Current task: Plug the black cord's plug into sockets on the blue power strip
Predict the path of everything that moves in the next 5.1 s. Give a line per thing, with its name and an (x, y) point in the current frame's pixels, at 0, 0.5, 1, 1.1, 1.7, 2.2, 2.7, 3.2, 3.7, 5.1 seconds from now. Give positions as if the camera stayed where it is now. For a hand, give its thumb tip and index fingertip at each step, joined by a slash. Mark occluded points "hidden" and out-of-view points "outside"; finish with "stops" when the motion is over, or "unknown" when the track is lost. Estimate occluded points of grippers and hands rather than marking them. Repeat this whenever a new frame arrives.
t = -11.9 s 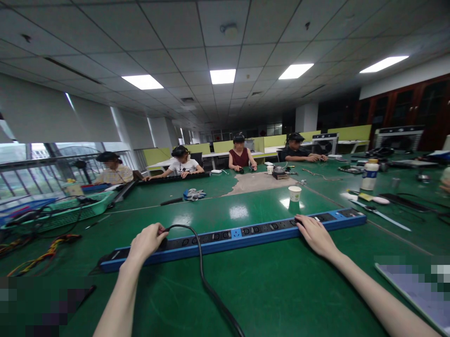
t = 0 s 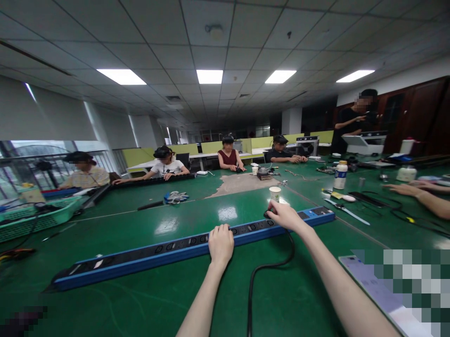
black power cord with plug: (276, 265) (258, 268) (255, 275) (244, 267) (251, 246) (252, 249) (252, 249) (255, 233) (266, 251) (286, 269)
right hand: (269, 212)/(270, 210) (266, 216)/(260, 216) (265, 231)/(255, 224) (261, 225)/(256, 222) (263, 212)/(268, 217) (259, 211)/(258, 212) (258, 215)/(262, 218) (264, 194)/(268, 196) (283, 207)/(285, 210) (282, 219)/(279, 215)

